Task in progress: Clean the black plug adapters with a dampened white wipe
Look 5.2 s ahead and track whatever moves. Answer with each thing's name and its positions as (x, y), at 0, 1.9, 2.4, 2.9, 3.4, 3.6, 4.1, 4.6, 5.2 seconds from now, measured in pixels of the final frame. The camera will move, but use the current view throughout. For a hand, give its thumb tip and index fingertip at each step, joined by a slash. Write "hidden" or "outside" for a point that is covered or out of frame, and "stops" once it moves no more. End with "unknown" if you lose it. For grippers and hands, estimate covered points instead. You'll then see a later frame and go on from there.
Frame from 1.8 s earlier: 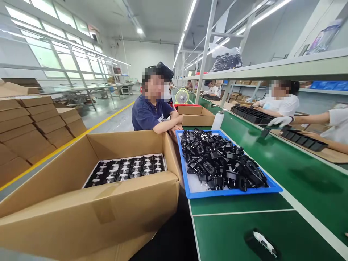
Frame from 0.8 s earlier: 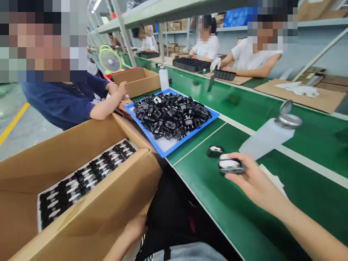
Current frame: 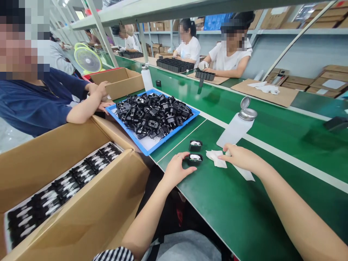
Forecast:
black adapter housing with white insert: (196, 146) (196, 146) (196, 146) (196, 146) (195, 144) (194, 145) (191, 147) (203, 149) (203, 149)
white wipe: (216, 157) hidden (246, 111) (224, 119) (200, 141) (206, 139) (199, 147) (207, 148) (218, 163)
left hand: (193, 167)/(190, 154) (193, 166)/(191, 157) (191, 167)/(191, 157) (188, 153)/(186, 144) (195, 149)/(194, 144) (195, 149)/(193, 143) (197, 151)/(196, 146) (195, 167)/(194, 154) (195, 166)/(193, 152)

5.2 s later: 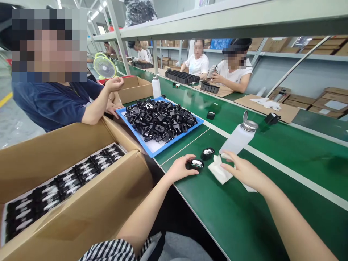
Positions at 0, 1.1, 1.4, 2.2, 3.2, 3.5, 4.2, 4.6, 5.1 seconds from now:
black adapter housing with white insert: (211, 115) (211, 115) (211, 115) hidden (267, 143) (251, 154) (203, 185) stops
black two-pin plug cap: hidden (205, 142) (210, 149) (212, 150) (210, 148) stops
black two-pin plug cap: hidden hidden hidden hidden hidden hidden (154, 128) (207, 155) (198, 163)
left hand: (198, 172)/(196, 158) (201, 138)/(201, 138) (208, 155)/(207, 148) (206, 156)/(207, 150) (180, 154)/(179, 149) (157, 138)/(159, 132) (154, 131)/(151, 125) (206, 160)/(201, 150) (194, 170)/(193, 153)
right hand: (225, 160)/(221, 152) (213, 152)/(210, 138) (213, 150)/(209, 146) (212, 155)/(211, 152) (262, 140)/(266, 139) unknown

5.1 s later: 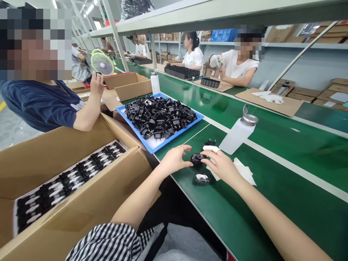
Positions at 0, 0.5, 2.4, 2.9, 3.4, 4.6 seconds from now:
black adapter housing with white insert: (197, 164) (199, 164) (203, 156) (206, 148) stops
black two-pin plug cap: (197, 157) (198, 159) (203, 153) (206, 144) stops
black two-pin plug cap: (202, 97) (202, 97) (306, 140) hidden hidden (216, 162)
left hand: (194, 164)/(193, 148) (196, 163)/(195, 157) (205, 161)/(199, 140) (211, 157)/(206, 135) (200, 178)/(198, 163) (209, 177)/(208, 156)
right hand: (203, 157)/(200, 154) (200, 162)/(199, 155) (293, 133)/(315, 141) unknown

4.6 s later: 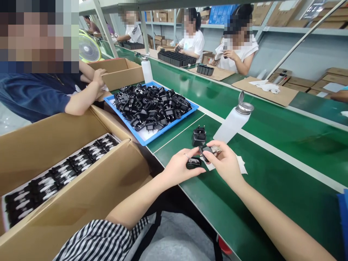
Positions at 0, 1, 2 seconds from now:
black two-pin plug cap: (208, 152) (195, 159) (196, 159)
left hand: (201, 168)/(201, 147) (192, 166)/(193, 156) (180, 147)/(179, 153)
right hand: (204, 152)/(207, 144) (196, 164)/(196, 159) (197, 161)/(197, 158)

